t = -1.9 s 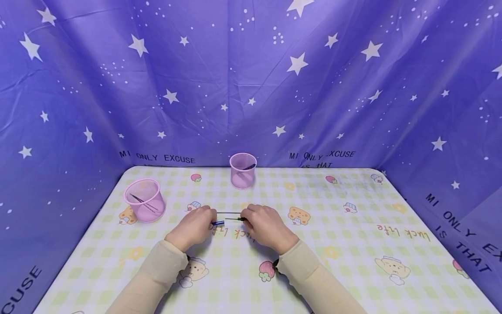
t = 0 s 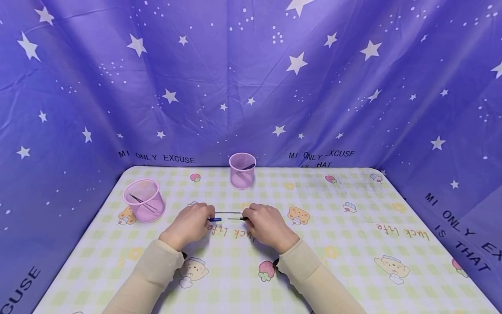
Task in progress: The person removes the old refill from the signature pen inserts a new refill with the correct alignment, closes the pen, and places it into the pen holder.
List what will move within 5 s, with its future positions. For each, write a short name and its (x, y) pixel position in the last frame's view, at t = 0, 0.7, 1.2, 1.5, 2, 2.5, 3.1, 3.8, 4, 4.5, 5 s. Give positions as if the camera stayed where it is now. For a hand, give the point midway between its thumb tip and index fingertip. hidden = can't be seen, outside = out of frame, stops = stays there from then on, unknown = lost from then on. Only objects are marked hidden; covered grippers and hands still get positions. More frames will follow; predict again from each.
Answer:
blue pen barrel: (213, 220) (214, 221) (214, 221) (214, 221) (215, 221) (218, 222) (221, 222) (223, 222) (223, 222) stops
left hand: (214, 223) (215, 223) (214, 224) (215, 224) (215, 224) (219, 225) (223, 224) (224, 223) (225, 224) stops

